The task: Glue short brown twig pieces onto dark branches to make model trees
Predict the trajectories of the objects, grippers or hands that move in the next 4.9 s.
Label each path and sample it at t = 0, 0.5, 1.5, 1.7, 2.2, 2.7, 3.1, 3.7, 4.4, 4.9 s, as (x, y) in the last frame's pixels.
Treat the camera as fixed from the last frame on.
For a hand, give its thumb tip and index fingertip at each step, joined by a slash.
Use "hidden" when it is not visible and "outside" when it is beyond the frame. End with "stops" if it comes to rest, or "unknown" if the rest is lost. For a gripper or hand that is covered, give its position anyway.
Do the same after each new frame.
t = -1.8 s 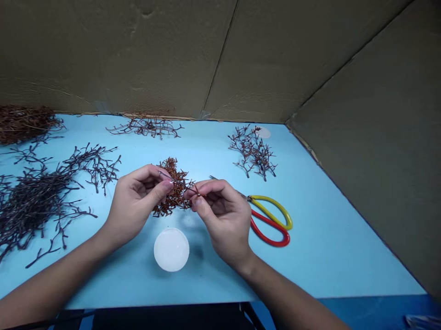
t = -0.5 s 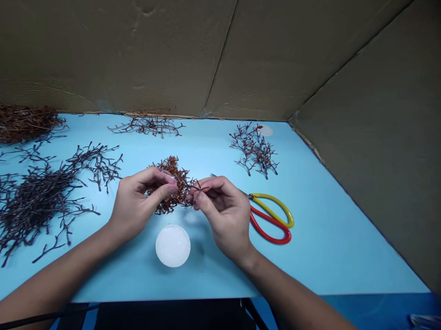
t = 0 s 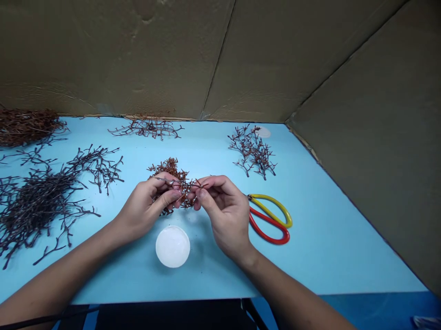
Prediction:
dark forked branch: (198, 185) (196, 182) (193, 190) (193, 189) (193, 190) (196, 189) (196, 189) (194, 190) (192, 188) (190, 194)
short brown twig piece: (170, 182) (170, 186) (167, 176) (167, 176) (165, 179) (166, 181) (166, 183) (166, 180) (173, 188) (171, 190)
left hand: (182, 190)/(178, 196) (180, 185)/(175, 192) (175, 179)/(172, 187) (174, 180)/(172, 188) (176, 181)/(175, 188) (175, 184)/(175, 189) (176, 186)/(175, 190) (175, 184)/(175, 189) (176, 188)/(171, 193) (176, 194)/(164, 195)
right hand: (196, 187)/(202, 189) (199, 186)/(205, 187) (197, 196)/(197, 197) (197, 196)/(192, 197) (199, 194)/(192, 194) (201, 193)/(195, 195) (201, 193)/(194, 195) (199, 193)/(192, 196) (201, 197)/(196, 195) (195, 195)/(189, 197)

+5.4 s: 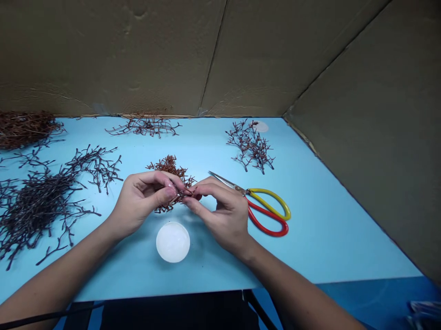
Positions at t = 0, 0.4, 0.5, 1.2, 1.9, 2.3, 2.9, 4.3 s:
dark forked branch: (189, 193) (197, 197) (197, 198) (197, 204) (192, 198) (193, 192) (197, 180) (193, 183)
short brown twig piece: (177, 190) (183, 190) (183, 191) (184, 197) (181, 191) (180, 195) (166, 181) (170, 179)
left hand: (178, 189)/(173, 194) (181, 191)/(180, 198) (182, 192)/(182, 198) (185, 193)/(179, 196) (182, 193)/(178, 197) (179, 193)/(180, 177) (168, 181)/(162, 170) (171, 177)/(164, 162)
right hand: (185, 195)/(187, 199) (193, 194)/(193, 198) (193, 195)/(192, 197) (193, 196)/(191, 200) (189, 197)/(193, 206) (193, 191)/(197, 200) (194, 183)/(198, 187) (191, 184)/(196, 193)

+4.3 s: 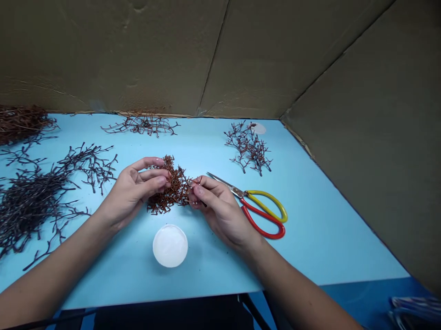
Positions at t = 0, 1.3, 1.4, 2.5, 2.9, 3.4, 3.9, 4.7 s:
dark forked branch: (192, 185) (187, 189) (187, 189) (186, 190) (184, 191) (187, 191) (191, 193) (190, 197)
short brown twig piece: (168, 180) (169, 182) (169, 182) (170, 182) (170, 184) (173, 187) (175, 188) (177, 195)
left hand: (169, 178)/(162, 162) (173, 184)/(163, 176) (173, 183)/(163, 175) (174, 183)/(162, 177) (175, 186)/(161, 179) (177, 190)/(166, 184) (179, 191)/(167, 186) (174, 194)/(171, 186)
right hand: (190, 186)/(195, 195) (186, 192)/(187, 197) (186, 191)/(187, 196) (184, 191)/(191, 196) (180, 193)/(187, 198) (182, 190)/(190, 194) (180, 193)/(194, 195) (178, 197)/(193, 199)

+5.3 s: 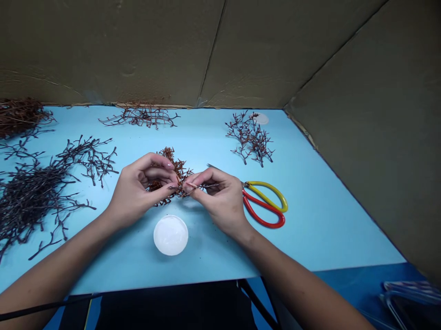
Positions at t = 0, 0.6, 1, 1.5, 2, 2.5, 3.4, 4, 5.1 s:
dark forked branch: (193, 185) (229, 156) (287, 161) (281, 159) stops
short brown twig piece: (179, 182) (220, 151) (276, 154) (281, 155) (286, 155) stops
left hand: (180, 184)/(170, 171) (171, 174)/(167, 169) (167, 174)/(164, 167) (166, 169)/(160, 168) (134, 142)/(141, 157) (133, 142)/(139, 155) (142, 147)/(154, 160) (149, 153)/(157, 168) (89, 116)/(111, 170)
right hand: (180, 185)/(193, 188) (232, 154)/(231, 162) (280, 156)/(287, 161) (290, 158)/(281, 157) (195, 166)/(192, 169) (196, 174)/(195, 179) (202, 170)/(199, 175) (200, 171)/(198, 176) (199, 173)/(197, 178)

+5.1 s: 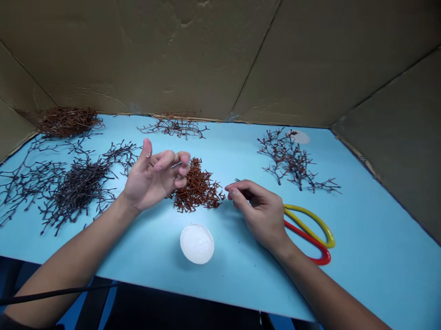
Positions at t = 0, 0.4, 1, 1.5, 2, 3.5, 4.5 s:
left hand: (149, 129)/(153, 174) (144, 130)/(154, 181) (162, 144)/(158, 177) (158, 147)/(164, 174) (165, 145)/(162, 178) (171, 158)/(176, 170) (180, 172)/(178, 173)

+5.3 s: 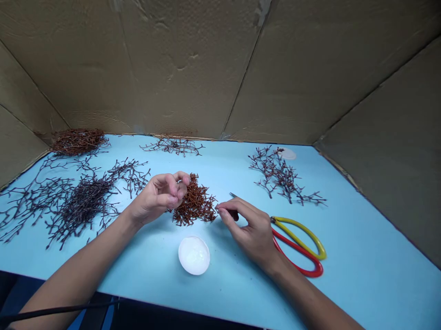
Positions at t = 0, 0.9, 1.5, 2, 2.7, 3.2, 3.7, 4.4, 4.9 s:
thin dark branch with side shoots: hidden hidden (140, 186) (149, 180) (151, 177) (195, 216) (183, 226) (182, 237) (180, 241)
left hand: (181, 201)/(172, 197) (145, 159)/(147, 165) (107, 141)/(123, 153) (116, 134)/(127, 154) (131, 145)/(135, 152) (165, 165)/(167, 182) (170, 169)/(166, 172) (175, 179)/(170, 178) (175, 179)/(174, 175)
right hand: (221, 207)/(217, 212) (223, 205)/(220, 209) (152, 192)/(155, 190) (167, 186)/(167, 188) (162, 171)/(163, 178) (207, 213)/(210, 209) (198, 223)/(202, 221) (196, 231)/(198, 230) (194, 235)/(196, 234)

